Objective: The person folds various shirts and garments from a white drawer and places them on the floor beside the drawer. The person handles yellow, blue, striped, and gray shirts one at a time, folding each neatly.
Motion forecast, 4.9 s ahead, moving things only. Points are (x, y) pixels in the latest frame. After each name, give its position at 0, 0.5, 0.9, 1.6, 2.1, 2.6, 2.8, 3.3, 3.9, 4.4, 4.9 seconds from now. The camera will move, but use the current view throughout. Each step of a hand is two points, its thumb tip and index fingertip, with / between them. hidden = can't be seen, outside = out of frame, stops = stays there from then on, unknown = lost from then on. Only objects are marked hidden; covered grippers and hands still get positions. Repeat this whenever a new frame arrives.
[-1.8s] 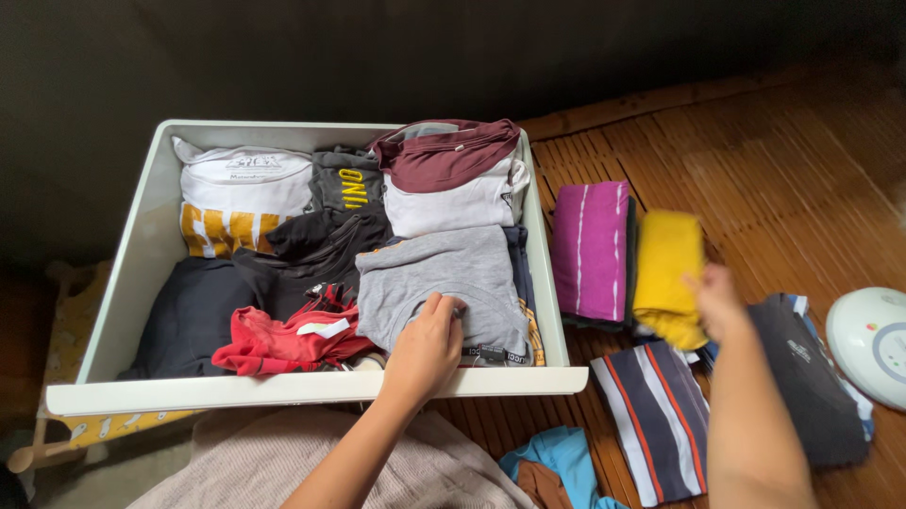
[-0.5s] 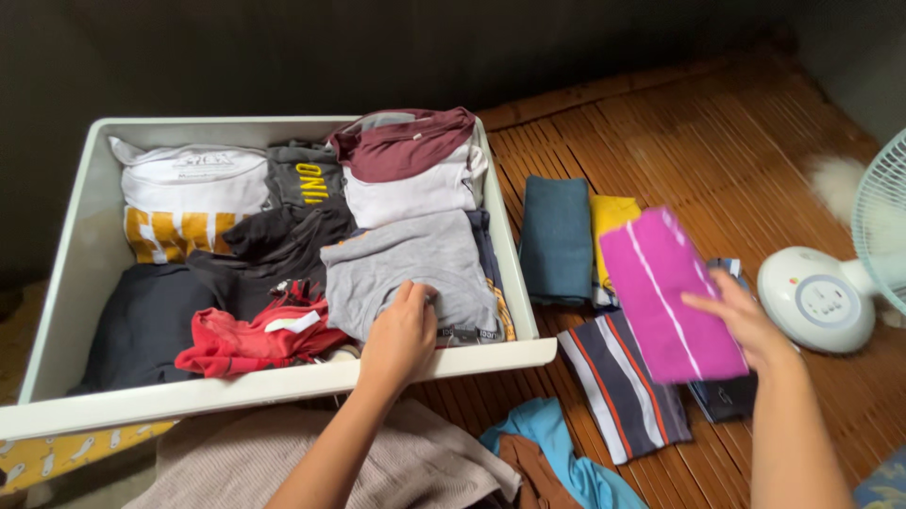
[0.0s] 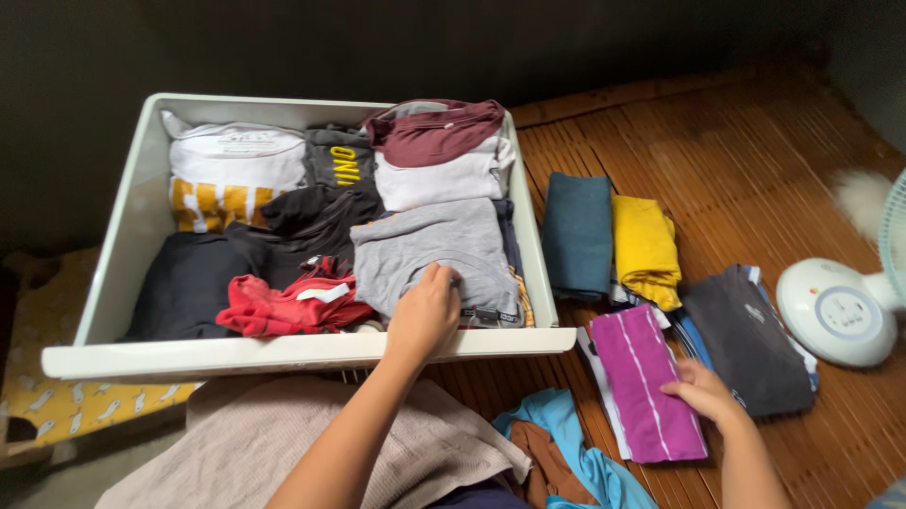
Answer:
magenta shirt with white stripes: (647, 385) (579, 362) stops
gray Gucci T-shirt: (435, 260) (420, 266) (412, 258) (417, 265) (426, 268) (429, 268) (433, 264) (420, 223) (657, 292) (646, 367) (646, 367)
navy Fort Worth T-shirt: (514, 266) (514, 266) (514, 266) (514, 266) (514, 266) (514, 266) (514, 266) (514, 266) (456, 259) (455, 257) (437, 223)
left hand: (454, 290)/(454, 280) (432, 286)/(435, 279) (385, 241)/(370, 194) (404, 315)/(424, 304) (394, 272)/(366, 254) (403, 268)/(400, 264) (408, 270)/(400, 262) (386, 202)/(376, 201) (452, 322)/(481, 284) (465, 274)/(473, 267) (392, 215)/(394, 227)
right hand: (666, 374)/(673, 354) (467, 216)/(483, 201) (454, 217)/(452, 190) (522, 284)/(526, 283) (478, 228)/(494, 202) (502, 253)/(504, 213) (513, 266)/(499, 234) (468, 261)/(452, 230) (731, 286)/(721, 271) (667, 402)/(667, 437) (554, 294)/(547, 289)

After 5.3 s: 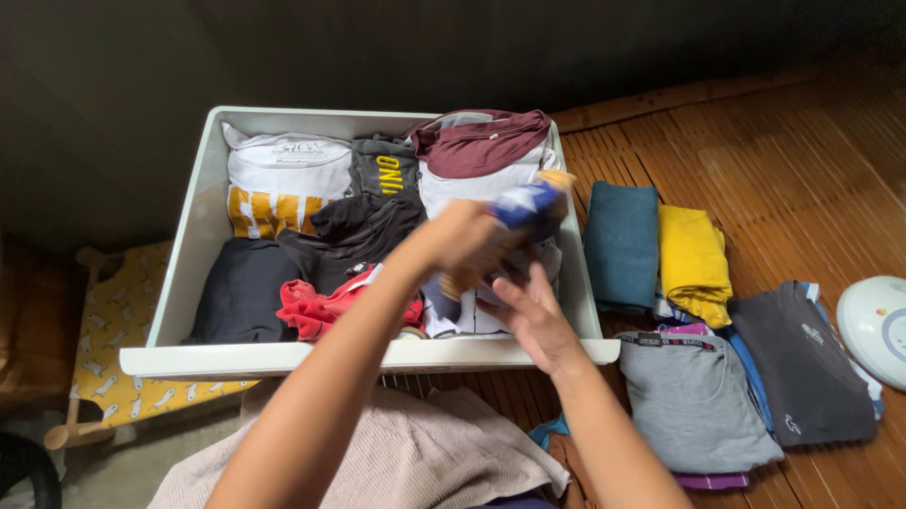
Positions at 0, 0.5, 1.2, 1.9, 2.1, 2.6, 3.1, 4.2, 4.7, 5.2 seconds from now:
navy Fort Worth T-shirt: (503, 235) (752, 267) (840, 320) outside outside (566, 288) (561, 323) (594, 308) (612, 205) (509, 297)
left hand: (492, 225)/(498, 233) (525, 244)/(538, 235) (465, 325)/(518, 292) (477, 326)/(518, 283) (483, 328)/(516, 284) (573, 329)/(526, 236) (490, 370)/(508, 350) (542, 302)/(528, 281) (508, 220)/(512, 197) (460, 298)/(457, 302)
right hand: (513, 282)/(510, 254) (787, 290)/(780, 246) (892, 329)/(887, 291) outside outside (623, 371)/(602, 326) (646, 412)/(634, 383) (662, 319)/(685, 303) (667, 224)/(682, 198) (631, 291)/(605, 290)

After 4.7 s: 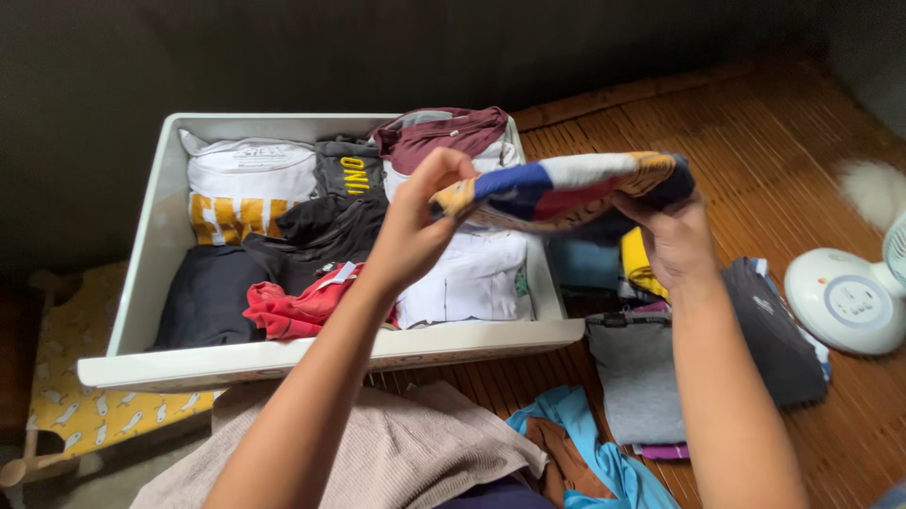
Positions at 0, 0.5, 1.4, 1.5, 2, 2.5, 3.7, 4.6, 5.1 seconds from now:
navy Fort Worth T-shirt: (566, 195) (476, 291) (340, 251) (318, 262) (298, 269) (322, 221) (368, 251) (406, 258) (410, 270)
left hand: (468, 214)/(469, 192) (430, 295)/(428, 300) (347, 253)/(388, 241) (328, 262)/(366, 245) (345, 262)/(381, 242) (205, 241)/(245, 212) (473, 266)/(450, 245) (442, 294)/(448, 281) (367, 267)/(369, 268)
right hand: (620, 211)/(631, 185) (595, 279)/(572, 279) (385, 330)/(352, 346) (402, 333)/(382, 352) (286, 259)/(307, 229) (468, 146)/(447, 155) (470, 245)/(486, 237) (573, 261)/(560, 269) (582, 272)/(586, 252)

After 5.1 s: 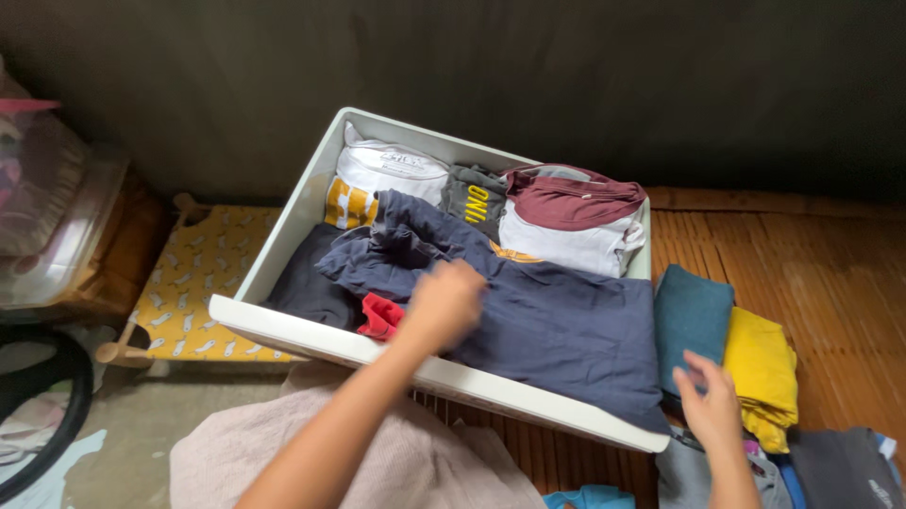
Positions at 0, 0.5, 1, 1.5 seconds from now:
navy Fort Worth T-shirt: (507, 314) (494, 302) (473, 302) (454, 282)
left hand: (467, 297)/(468, 297) (343, 260)/(327, 256) (319, 262)/(309, 256) (340, 248)/(328, 249)
right hand: (676, 372)/(686, 352) (411, 253)/(420, 226) (384, 222)/(399, 205) (398, 170)/(411, 162)

